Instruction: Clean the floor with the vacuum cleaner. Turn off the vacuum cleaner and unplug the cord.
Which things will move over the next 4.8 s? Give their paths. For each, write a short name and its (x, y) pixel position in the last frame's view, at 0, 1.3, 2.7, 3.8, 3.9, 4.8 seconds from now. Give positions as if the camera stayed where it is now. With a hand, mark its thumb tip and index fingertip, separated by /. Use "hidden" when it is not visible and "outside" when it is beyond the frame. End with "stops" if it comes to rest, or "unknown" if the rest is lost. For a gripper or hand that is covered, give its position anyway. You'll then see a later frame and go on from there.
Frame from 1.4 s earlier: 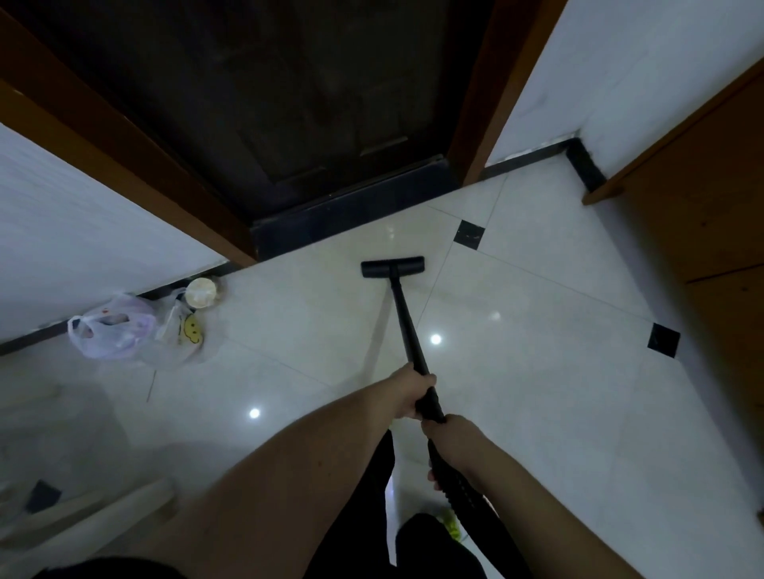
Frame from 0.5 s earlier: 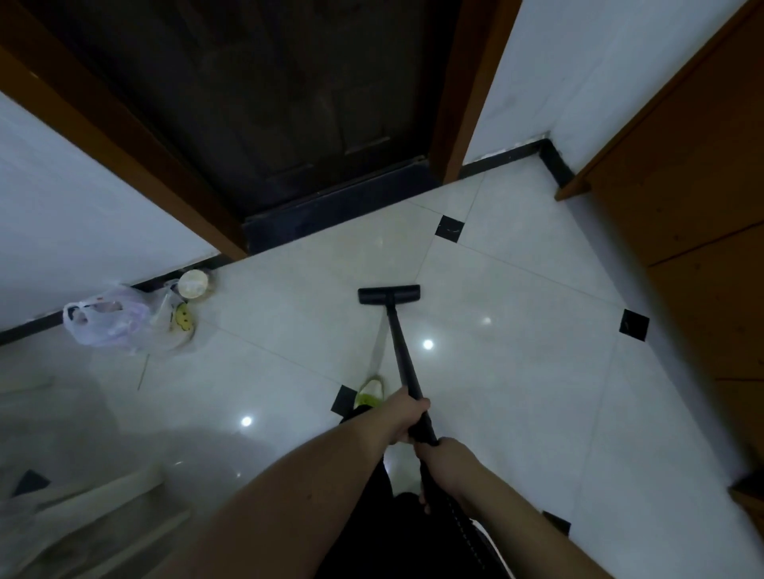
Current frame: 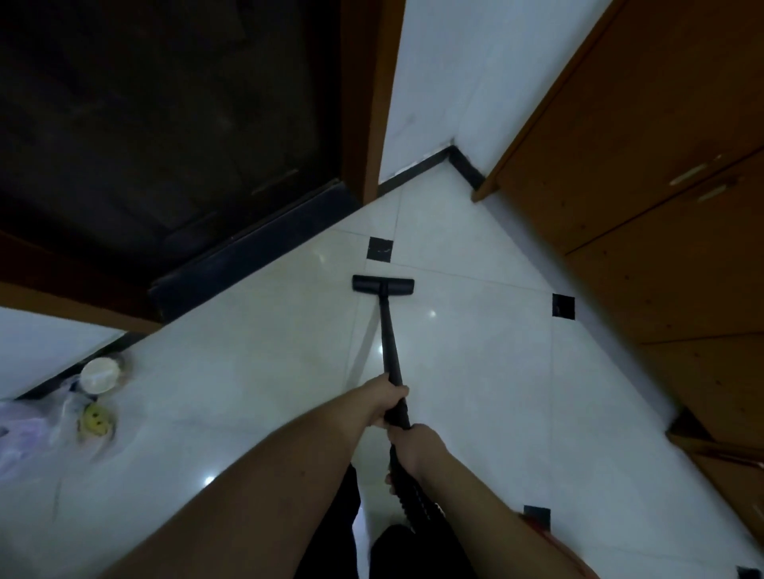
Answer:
black vacuum wand with floor head and hose: (389, 346) outside (580, 515) (601, 332) (603, 347) outside
left hand: (407, 388)/(399, 382) outside (572, 552)/(567, 536) (589, 368)/(581, 362) (596, 393)/(589, 387) outside
right hand: (391, 430)/(389, 450) outside outside (619, 385)/(606, 395) (628, 414)/(615, 427) outside

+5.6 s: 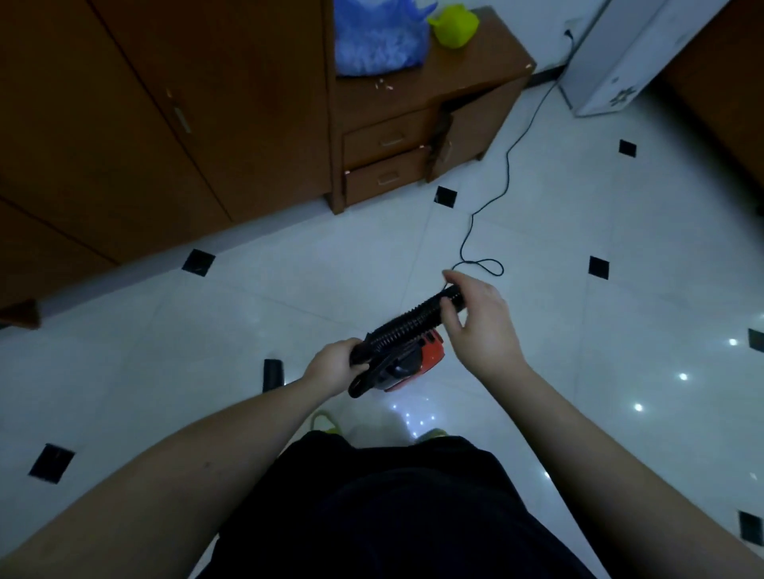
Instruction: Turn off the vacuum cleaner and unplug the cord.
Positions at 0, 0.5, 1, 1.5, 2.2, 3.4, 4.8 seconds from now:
black vacuum wand with floor head and hose: (358, 353) (407, 324) (428, 286) (440, 282) (445, 284) (392, 286) (462, 274)
red and black vacuum cleaner body: (408, 361) (408, 361) (408, 361) (408, 361) (408, 361) (414, 344) (510, 328)
left hand: (367, 363)/(366, 347) (425, 330)/(414, 322) (439, 285)/(433, 279) (448, 282)/(443, 280) (454, 284)/(449, 279) (406, 281)/(399, 280) (476, 271)/(476, 260)
right hand: (447, 299)/(446, 273) (533, 339)/(520, 322) (474, 332)/(464, 327) (431, 345)/(430, 333) (419, 342)/(419, 339) (412, 349)/(414, 349) (513, 323)/(512, 323)

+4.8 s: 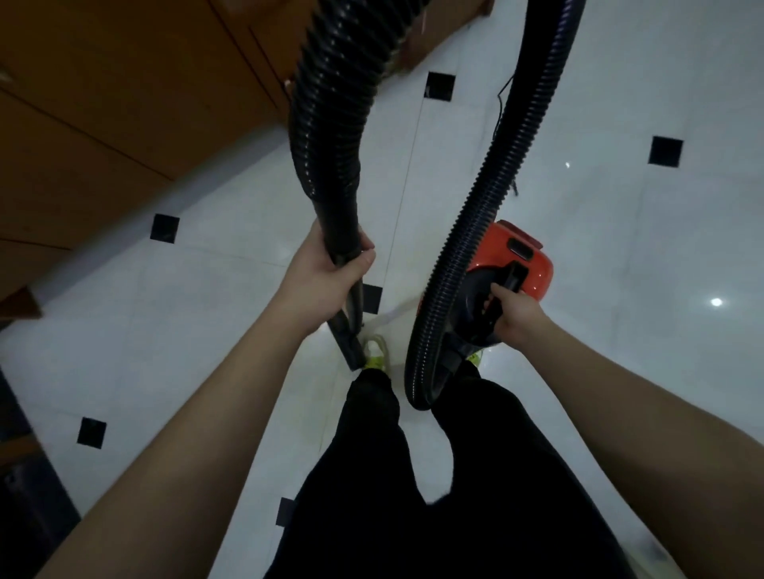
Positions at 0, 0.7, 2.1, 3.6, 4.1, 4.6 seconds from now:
black vacuum wand with floor head and hose: (346, 263) (408, 152) outside outside outside outside
red and black vacuum cleaner body: (492, 290) (619, 311) outside outside outside outside
left hand: (373, 253)/(367, 236) (506, 124)/(512, 65) outside outside outside outside
right hand: (492, 286)/(494, 283) (636, 285)/(639, 290) outside outside outside outside

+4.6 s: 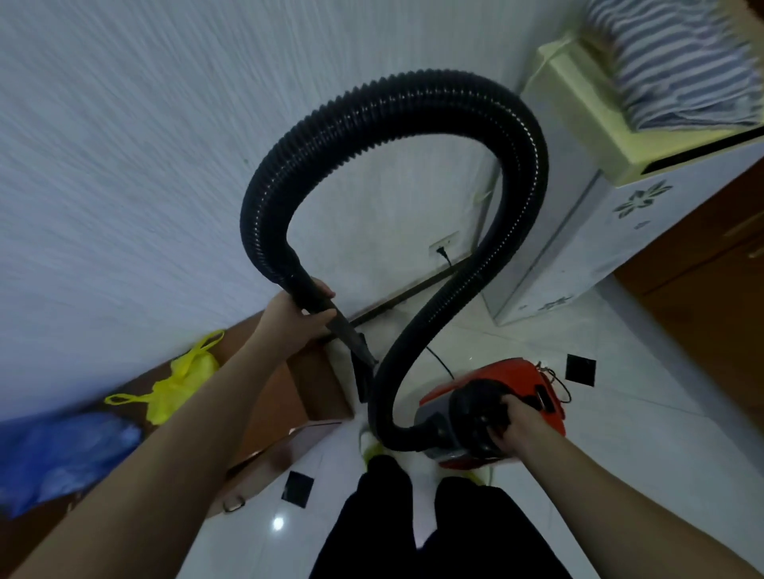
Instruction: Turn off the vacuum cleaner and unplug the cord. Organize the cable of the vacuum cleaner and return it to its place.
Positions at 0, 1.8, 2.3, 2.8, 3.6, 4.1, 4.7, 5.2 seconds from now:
black vacuum wand with floor head and hose: (335, 324) hidden hidden (365, 270) (378, 272) (418, 242) stops
red and black vacuum cleaner body: (487, 414) hidden (398, 391) stops
black power cord with plug: (439, 361) (439, 361) (439, 361) (439, 361) (445, 344) (468, 349) (499, 354) (565, 266)

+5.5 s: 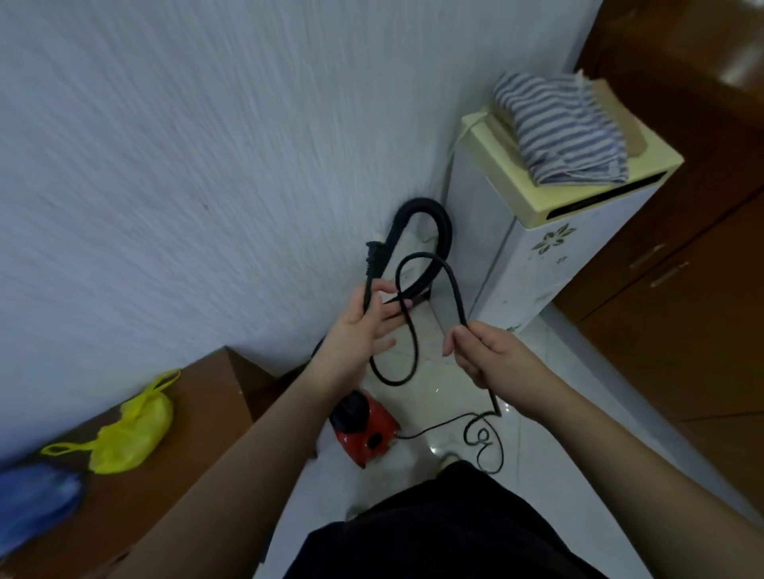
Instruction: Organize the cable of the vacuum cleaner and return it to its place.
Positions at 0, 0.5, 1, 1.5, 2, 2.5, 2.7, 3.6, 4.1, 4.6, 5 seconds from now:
black power cord with plug: (412, 298) (289, 444) (112, 437) (267, 524) (203, 454) (237, 460) (228, 446) (369, 421) (290, 399) (309, 401) (350, 413)
left hand: (383, 292)/(402, 292) (384, 369)/(383, 368) (177, 272)/(179, 290) (372, 436)/(373, 446) (260, 351)/(269, 375) (288, 357)/(290, 384) (276, 344)/(257, 367) (392, 389)/(396, 393) (301, 364)/(314, 373) (315, 364)/(323, 370) (352, 393)/(352, 393)
right hand: (454, 325)/(444, 352) (358, 407)/(362, 417) (387, 464)/(391, 479) (374, 417)/(380, 419) (432, 434)/(434, 452) (351, 495)/(361, 488) (397, 467)/(403, 477) (381, 379)/(378, 386) (348, 376)/(356, 387) (358, 434)/(360, 442) (386, 444)/(376, 443)

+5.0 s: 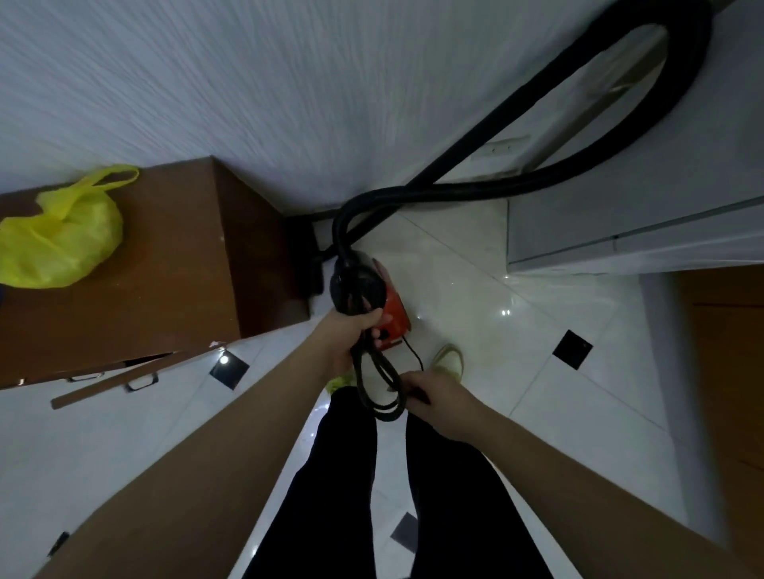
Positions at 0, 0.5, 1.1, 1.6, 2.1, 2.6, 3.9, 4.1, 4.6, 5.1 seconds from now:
black power cord with plug: (371, 352) (396, 340) (368, 332) (373, 356) (368, 366) (392, 309) (388, 295) (381, 289) (364, 294) (353, 302)
left hand: (381, 314)/(381, 313) (401, 294)/(401, 300) (369, 280)/(367, 288) (410, 348)/(402, 359) (386, 369)/(381, 371) (370, 314)/(371, 311) (356, 288)/(348, 280) (358, 293)/(351, 282) (358, 300)/(350, 286) (335, 311)/(329, 304)
right hand: (404, 401)/(391, 391) (392, 348)/(380, 317) (397, 396)/(377, 383) (397, 346)/(397, 343) (385, 355)/(382, 330) (403, 320)/(413, 326) (395, 304)/(397, 307) (400, 294)/(399, 298) (371, 305)/(373, 284) (371, 301)/(367, 284)

